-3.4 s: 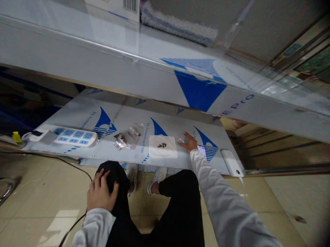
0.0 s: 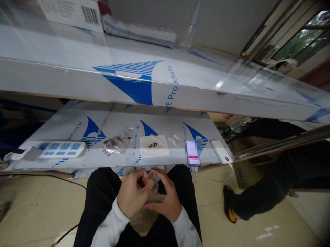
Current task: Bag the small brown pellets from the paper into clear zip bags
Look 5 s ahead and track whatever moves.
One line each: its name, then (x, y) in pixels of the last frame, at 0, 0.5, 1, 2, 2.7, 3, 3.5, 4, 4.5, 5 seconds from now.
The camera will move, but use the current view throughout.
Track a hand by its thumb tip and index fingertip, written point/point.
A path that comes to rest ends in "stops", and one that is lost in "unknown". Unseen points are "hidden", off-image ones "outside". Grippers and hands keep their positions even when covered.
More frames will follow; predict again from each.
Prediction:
clear zip bag: (153, 185) (161, 148) (151, 139) (170, 139) (170, 139) (170, 139) (170, 139) (170, 139) (170, 139) hidden
clear zip bag: hidden hidden hidden (110, 142) (138, 174) (139, 181) (140, 200) (145, 201) (148, 197) (158, 145)
left hand: (150, 180)/(147, 188) (122, 171)/(122, 184) (108, 181)/(109, 188) (114, 144)/(111, 141) (135, 179)/(131, 170) (141, 182)/(142, 182) (141, 202)/(142, 208) (141, 203)/(140, 211) (138, 192)/(137, 200) (107, 198)/(107, 193)
right hand: (144, 203)/(152, 172) (154, 155)/(158, 144) (155, 149)/(152, 141) (194, 176)/(196, 171) (145, 175)/(139, 172) (144, 190)/(137, 180) (140, 205)/(139, 213) (154, 203)/(150, 184) (141, 212)/(144, 189) (155, 150)/(154, 141)

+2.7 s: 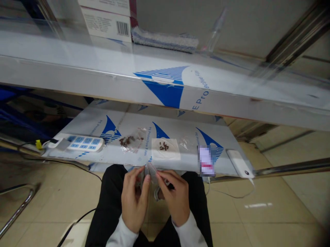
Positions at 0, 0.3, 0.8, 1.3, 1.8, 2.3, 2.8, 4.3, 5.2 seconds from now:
clear zip bag: (151, 174) (151, 182) (151, 201) (156, 203) (159, 199) (169, 148) (163, 143) (186, 144) (186, 144)
clear zip bag: hidden hidden hidden hidden hidden hidden hidden (138, 136) (157, 194)
left hand: (148, 179)/(144, 169) (154, 183)/(155, 183) (153, 203)/(153, 210) (153, 205)/(152, 212) (150, 193)/(149, 200) (119, 193)/(119, 189) (116, 193)/(117, 191) (115, 194)/(116, 192) (159, 201)/(160, 200)
right hand: (158, 176)/(153, 173) (156, 192)/(150, 180) (152, 206)/(150, 214) (165, 206)/(162, 187) (153, 213)/(156, 190) (166, 153)/(165, 144) (166, 148)/(162, 144) (136, 139)/(139, 138) (158, 205)/(158, 212)

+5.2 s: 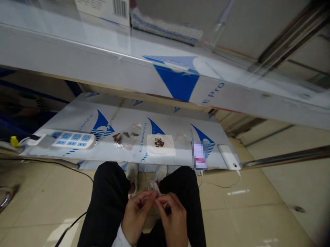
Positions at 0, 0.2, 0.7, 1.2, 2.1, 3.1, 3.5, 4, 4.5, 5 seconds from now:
clear zip bag: (154, 190) (159, 190) (152, 198) (157, 204) (166, 145) (180, 135) (181, 138) stops
clear zip bag: hidden hidden hidden hidden hidden hidden hidden (132, 142) (136, 169) (151, 183)
left hand: (158, 196)/(158, 195) (157, 203)/(158, 200) (156, 205)/(155, 209) (151, 207)/(152, 211) (112, 188)/(110, 180) (113, 186)/(110, 178) (113, 186)/(111, 178) (112, 187)/(110, 178) (125, 191)/(125, 186) (153, 189)/(155, 186)
right hand: (157, 201)/(156, 208) (160, 207)/(159, 207) (158, 205)/(153, 210) (160, 218)/(157, 196) (162, 149)/(162, 140) (178, 138)/(181, 127) (157, 128)/(156, 126) (133, 144)/(136, 140) (138, 164)/(141, 166) (155, 195)/(150, 183)

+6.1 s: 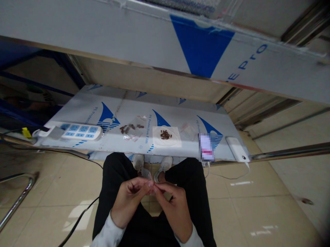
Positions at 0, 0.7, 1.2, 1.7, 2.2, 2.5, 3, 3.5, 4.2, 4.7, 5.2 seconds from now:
clear zip bag: (148, 178) (152, 187) (158, 192) (164, 184) (170, 132) (166, 131) (164, 129) (178, 123) (187, 130) stops
left hand: (153, 184)/(154, 188) (150, 190)/(149, 193) (140, 175)/(145, 175) (147, 184)/(157, 204) (123, 184)/(120, 175) (122, 183)/(120, 176) (122, 182)/(120, 176) (121, 182)/(120, 175) (121, 182)/(120, 176) (119, 183)/(119, 176) (118, 183)/(118, 177)
right hand: (154, 190)/(148, 189) (148, 220)/(152, 182) (151, 206)/(157, 178) (159, 189)/(165, 168) (169, 137)/(169, 131) (169, 136)/(166, 132) (165, 134)/(166, 137) (173, 129)/(171, 120) (149, 124)/(147, 123) (126, 137)/(126, 138) (122, 135)/(121, 135)

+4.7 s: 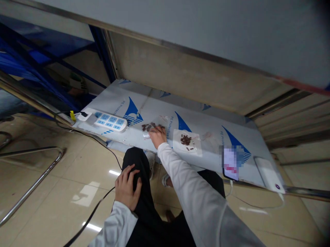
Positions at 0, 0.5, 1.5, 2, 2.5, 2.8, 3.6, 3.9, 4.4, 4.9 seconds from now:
clear zip bag: (150, 129) (148, 128) (173, 180) (167, 195) (170, 197) (179, 206) (195, 142) (189, 136) (188, 133) (217, 135)
left hand: (138, 179)/(138, 172) (138, 178)/(138, 173) (181, 192)/(181, 189) (173, 202)/(171, 208) (172, 204)/(172, 207) (174, 201)/(173, 202) (141, 173)/(136, 161) stops
right hand: (149, 135)/(148, 136) (148, 132)/(146, 132) (184, 200)/(181, 184) (180, 203)/(176, 203) (176, 229)/(176, 193) (175, 216)/(179, 191) (194, 145)/(193, 137) (191, 144)/(189, 138) (194, 139)/(187, 134) (211, 136)/(216, 130)

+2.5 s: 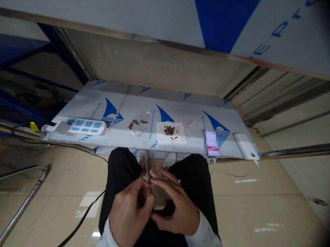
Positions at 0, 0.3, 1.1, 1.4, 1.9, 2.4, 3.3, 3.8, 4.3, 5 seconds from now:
clear zip bag: (152, 186) (160, 192) (177, 131) (171, 126) (170, 123) (196, 120) (192, 125) stops
left hand: (149, 192)/(149, 195) (150, 188)/(150, 190) (126, 171)/(120, 161) (125, 171)/(120, 160) stops
right hand: (156, 213)/(151, 181) (155, 202)/(154, 178) (175, 134)/(174, 126) (173, 133)/(171, 128) (175, 128)/(168, 124) (191, 122)/(194, 115) (180, 134)/(183, 131) (185, 139)/(183, 141) (210, 122)/(209, 121) (186, 130)/(187, 124)

